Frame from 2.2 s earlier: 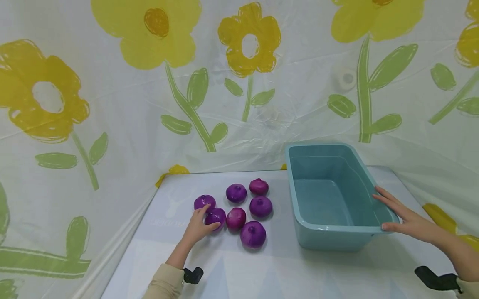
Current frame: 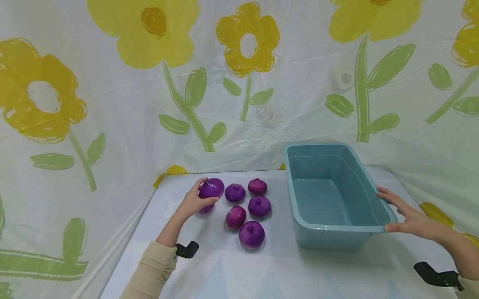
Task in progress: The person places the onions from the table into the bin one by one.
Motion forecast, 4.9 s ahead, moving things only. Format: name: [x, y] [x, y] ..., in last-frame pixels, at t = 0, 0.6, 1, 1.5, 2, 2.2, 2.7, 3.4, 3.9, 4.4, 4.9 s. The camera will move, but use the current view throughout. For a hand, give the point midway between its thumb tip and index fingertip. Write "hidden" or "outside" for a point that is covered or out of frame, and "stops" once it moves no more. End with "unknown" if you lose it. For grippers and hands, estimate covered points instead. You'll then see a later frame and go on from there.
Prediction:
purple onion: [212, 189] [243, 159] [279, 156] [303, 165] [311, 213] stops
left hand: [210, 188] [242, 158] [278, 155] [302, 164] [294, 166] [282, 171] [257, 206] [251, 228] [256, 239] [257, 238] [255, 235]

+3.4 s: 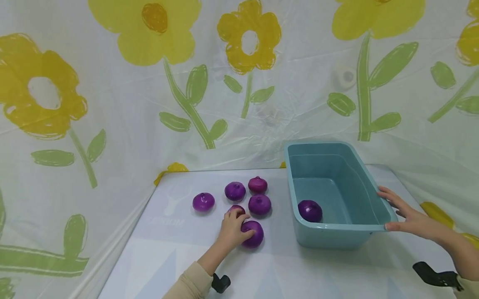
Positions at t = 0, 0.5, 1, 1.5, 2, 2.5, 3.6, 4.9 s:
purple onion with pale underside: [251, 233] [256, 236] [256, 235] [255, 230] [255, 221] [259, 196] [291, 166] [351, 179]
left hand: [251, 226] [256, 236] [257, 236] [255, 233] [256, 222] [259, 196] [282, 162] [334, 173]

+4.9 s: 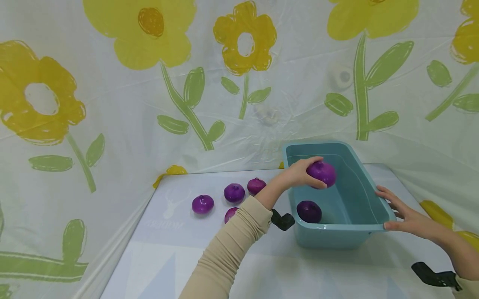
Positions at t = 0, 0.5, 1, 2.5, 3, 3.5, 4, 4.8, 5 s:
purple onion with pale underside: [321, 174] [306, 218] stops
magenta onion: [231, 215] [231, 215] [231, 215] [236, 219] [236, 216] [234, 209] [235, 195] [237, 180] [240, 174]
left hand: [324, 172] [313, 173] [275, 175] [237, 219] [237, 217] [235, 209] [238, 195] [239, 179] [242, 172]

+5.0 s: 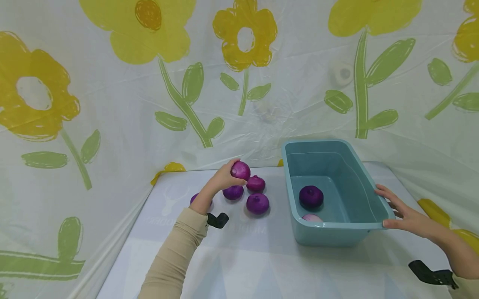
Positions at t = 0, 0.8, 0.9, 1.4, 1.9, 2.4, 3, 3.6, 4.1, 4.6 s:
magenta onion: [240, 172] [280, 155] [288, 157] [322, 169] [330, 198] stops
left hand: [242, 170] [282, 154] [290, 155] [325, 167] [325, 170] [291, 160] [264, 179] [258, 200] stops

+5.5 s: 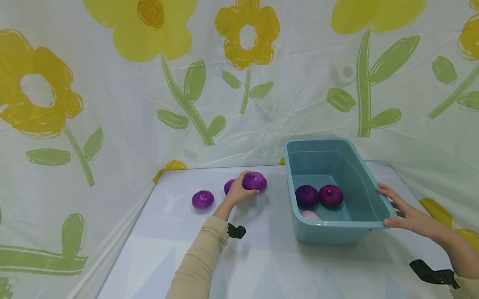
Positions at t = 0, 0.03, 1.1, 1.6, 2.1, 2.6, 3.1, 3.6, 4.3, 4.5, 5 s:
purple onion with pale underside: [254, 182] [254, 181] [263, 148] [290, 144] [318, 158] [332, 175] [335, 216] stops
left hand: [253, 181] [253, 180] [262, 147] [290, 143] [318, 157] [332, 173] [315, 167] [266, 155] [238, 179] [237, 184] [234, 189]

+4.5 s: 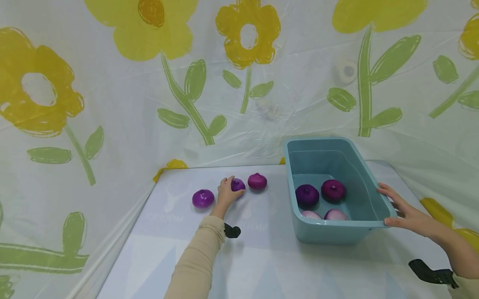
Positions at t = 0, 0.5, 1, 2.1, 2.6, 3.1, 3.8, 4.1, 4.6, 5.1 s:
purple onion: [236, 187] [235, 188] [234, 188] [232, 174] [231, 170] [233, 168] [240, 177] [241, 180] [239, 182] [238, 168]
left hand: [237, 183] [234, 189] [232, 188] [225, 181] [225, 174] [230, 169] [240, 183] [239, 186] [237, 186] [236, 172]

